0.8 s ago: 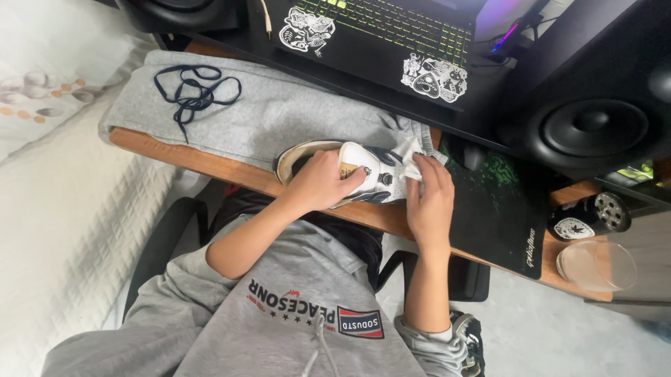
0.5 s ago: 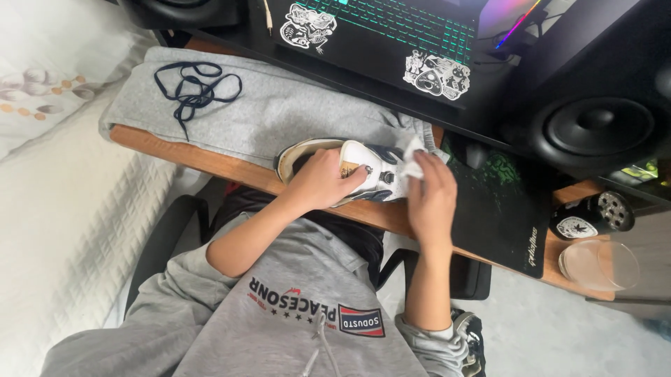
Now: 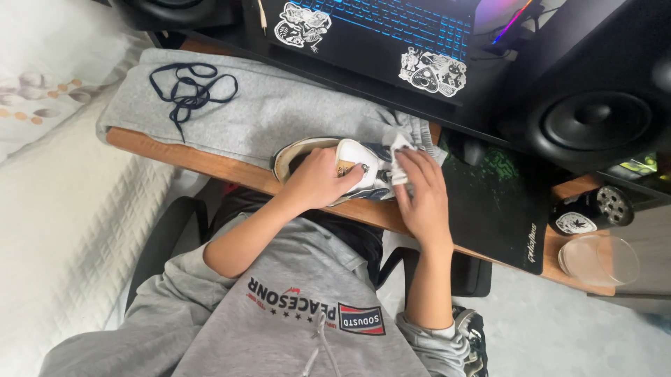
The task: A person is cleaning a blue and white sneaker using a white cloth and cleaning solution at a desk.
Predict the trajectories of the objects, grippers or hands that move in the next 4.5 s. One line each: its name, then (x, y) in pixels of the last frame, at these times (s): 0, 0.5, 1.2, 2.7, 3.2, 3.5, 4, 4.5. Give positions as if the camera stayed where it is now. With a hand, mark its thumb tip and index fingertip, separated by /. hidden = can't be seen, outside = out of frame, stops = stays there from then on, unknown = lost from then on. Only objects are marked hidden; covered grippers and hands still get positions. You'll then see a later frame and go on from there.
blue and white sneaker: (349, 170) (349, 173) (344, 151) stops
white cleaning cloth: (401, 158) (418, 169) (394, 157) (404, 142) (411, 142) (417, 141) (413, 143) (405, 144)
left hand: (371, 168)/(349, 174) (359, 170)/(343, 175) (359, 189)/(369, 170) (355, 195)/(358, 171) stops
right hand: (396, 179)/(396, 155) (422, 177)/(417, 159) (389, 171)/(384, 156) (407, 167)/(396, 148) (420, 171)/(412, 145) (423, 173)/(423, 141) (418, 175)/(413, 145) (404, 174)/(393, 149)

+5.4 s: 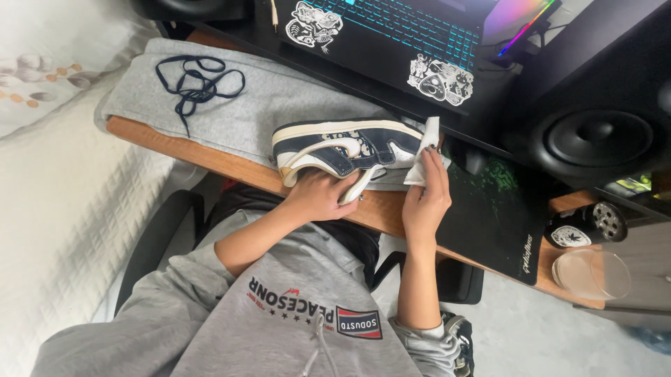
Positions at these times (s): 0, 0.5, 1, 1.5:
white cleaning cloth: (426, 151) (422, 153) (371, 168) (390, 156)
right hand: (426, 179)/(425, 149) (421, 185)/(415, 154) (371, 191)/(357, 175) (390, 181)/(384, 159)

